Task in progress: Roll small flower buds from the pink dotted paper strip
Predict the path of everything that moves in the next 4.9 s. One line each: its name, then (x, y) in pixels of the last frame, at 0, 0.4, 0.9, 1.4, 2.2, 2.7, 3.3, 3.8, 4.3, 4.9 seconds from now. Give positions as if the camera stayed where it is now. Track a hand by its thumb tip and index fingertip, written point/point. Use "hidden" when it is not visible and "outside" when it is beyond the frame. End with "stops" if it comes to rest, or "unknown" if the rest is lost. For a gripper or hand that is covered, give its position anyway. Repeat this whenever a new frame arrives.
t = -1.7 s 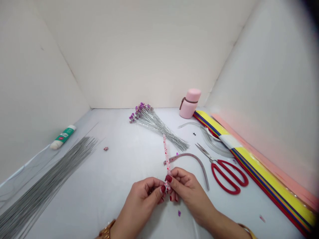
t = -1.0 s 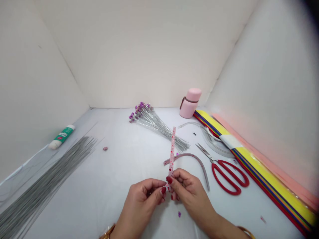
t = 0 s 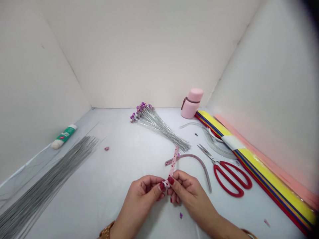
left hand: (165, 185)/(168, 189) (164, 186)/(170, 189) (163, 190)/(171, 192) (168, 191)/(170, 197) (169, 193)/(170, 197) (168, 188)/(171, 198) (165, 184)/(168, 190) (167, 185)/(167, 195) (168, 188)/(169, 197) (166, 190)/(167, 198)

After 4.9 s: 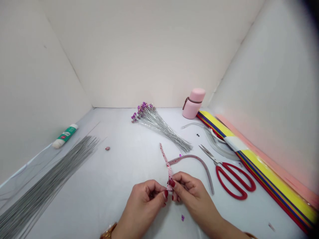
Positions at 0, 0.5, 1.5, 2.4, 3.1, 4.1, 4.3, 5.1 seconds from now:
pink dotted paper strip: (169, 170) (169, 169) (170, 171) (168, 171) (162, 173) (169, 198) (167, 198) (171, 209)
left hand: (167, 191)/(168, 199) (167, 191)/(169, 195) (168, 194)/(166, 199) (165, 198)/(168, 195) (167, 187)/(167, 194) (167, 185)/(165, 187) (166, 183)/(165, 185) (165, 183)/(166, 184)
right hand: (171, 181)/(172, 190) (171, 181)/(170, 186) (169, 183)/(171, 193) (169, 188)/(168, 187) (171, 189)/(165, 191) (166, 187)/(165, 200) (166, 187)/(166, 198) (165, 187)/(167, 196)

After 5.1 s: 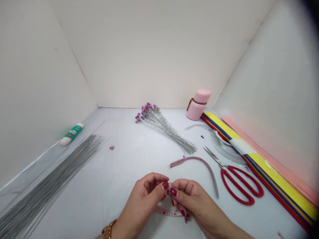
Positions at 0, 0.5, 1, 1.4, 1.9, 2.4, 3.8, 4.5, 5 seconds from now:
pink dotted paper strip: (174, 211) (173, 210) (177, 211) (180, 207) (180, 211) (179, 210) (177, 207) (174, 207) (173, 204)
left hand: (169, 184)/(170, 185) (166, 182)/(165, 192) (168, 184)/(169, 194) (164, 190)/(169, 191) (168, 186)/(172, 188) (168, 188)/(169, 192) (163, 190)/(172, 189) (167, 184)/(169, 189) (167, 186)/(173, 187)
right hand: (169, 189)/(171, 197) (167, 195)/(167, 201) (168, 193)/(171, 203) (171, 188)/(172, 202) (171, 186)/(170, 198) (170, 192)/(173, 205) (173, 186)/(169, 197) (170, 187)/(168, 197) (170, 185)/(167, 189)

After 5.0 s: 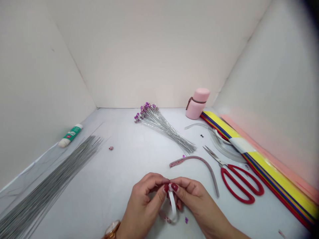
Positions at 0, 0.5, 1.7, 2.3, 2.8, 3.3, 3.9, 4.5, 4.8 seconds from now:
pink dotted paper strip: (173, 204) (174, 206) (177, 207) (179, 210) (171, 205) (172, 206) (174, 202) (172, 201) (167, 199)
left hand: (166, 187)/(172, 187) (171, 189)/(172, 187) (162, 191)/(171, 190) (169, 184)/(170, 188) (164, 194)/(174, 185) (167, 184)/(170, 187) (165, 191)/(174, 188) (170, 185)/(171, 189) (165, 187)/(170, 188)
right hand: (170, 185)/(166, 189) (173, 186)/(170, 177) (169, 187)/(169, 199) (170, 187)/(169, 199) (170, 185)/(165, 189) (167, 189)/(165, 200) (172, 185)/(166, 192) (167, 189)/(169, 203) (170, 187)/(168, 201)

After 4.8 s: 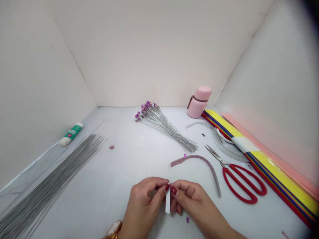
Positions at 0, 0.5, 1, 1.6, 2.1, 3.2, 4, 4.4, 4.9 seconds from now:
pink dotted paper strip: (168, 199) (172, 198) (168, 188) (170, 185) (172, 188) stops
left hand: (166, 187)/(171, 188) (170, 186)/(171, 184) (165, 183)/(169, 180) (168, 186)/(173, 187) (168, 191)/(173, 193) (170, 186)/(177, 193) (168, 187)/(172, 187) (173, 185)/(174, 186) (170, 183)/(170, 183)
right hand: (171, 187)/(169, 200) (171, 185)/(167, 188) (167, 189)/(171, 198) (170, 187)/(172, 200) (172, 184)/(170, 195) (172, 186)/(172, 196) (171, 185)/(172, 195) (174, 185)/(172, 196) (171, 190)/(170, 194)

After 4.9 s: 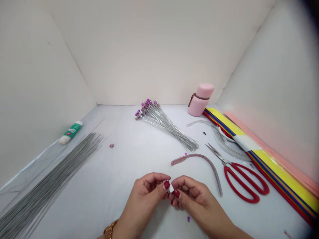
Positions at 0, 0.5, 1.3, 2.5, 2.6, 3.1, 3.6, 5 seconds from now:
left hand: (171, 183)/(171, 183) (175, 187)/(177, 184) (169, 182)/(172, 178) (172, 187)/(177, 185) (172, 186)/(178, 184) (169, 180)/(170, 184) (170, 182)/(171, 184) (174, 186)/(176, 185)
right hand: (173, 189)/(171, 194) (174, 193)/(173, 193) (175, 187)/(174, 186) (173, 185)/(173, 193) (173, 185)/(174, 194) (176, 189)/(173, 188) (178, 190)/(174, 192) (174, 185)/(177, 181)

